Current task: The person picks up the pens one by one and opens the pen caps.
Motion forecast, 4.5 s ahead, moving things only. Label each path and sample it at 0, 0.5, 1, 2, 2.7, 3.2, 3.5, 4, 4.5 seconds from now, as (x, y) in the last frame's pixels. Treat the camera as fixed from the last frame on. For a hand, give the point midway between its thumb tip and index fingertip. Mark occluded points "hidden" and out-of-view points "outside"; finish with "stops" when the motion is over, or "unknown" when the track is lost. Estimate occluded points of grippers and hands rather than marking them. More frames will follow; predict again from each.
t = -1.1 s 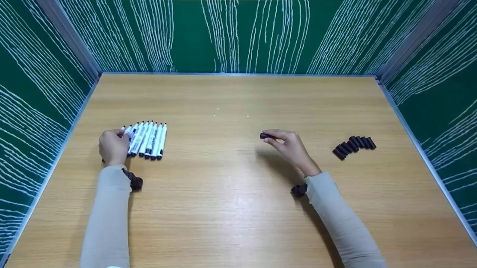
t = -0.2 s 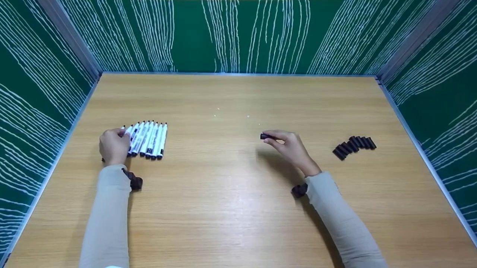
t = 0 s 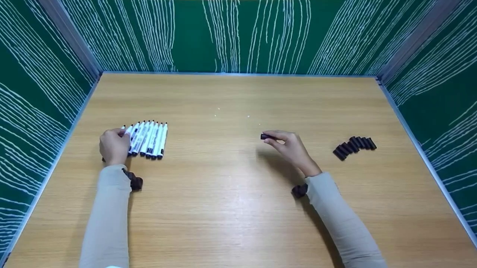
black pen cap: (267, 137) (266, 138) (267, 138) (282, 131) (307, 131) (323, 139) (329, 145) (334, 152) (335, 155)
left hand: (136, 131) (135, 132) (135, 134) (134, 123) (164, 113) (188, 117) (196, 120) (203, 125) (204, 127)
right hand: (273, 135) (273, 136) (273, 136) (289, 131) (315, 129) (332, 138) (338, 145) (342, 154) (344, 156)

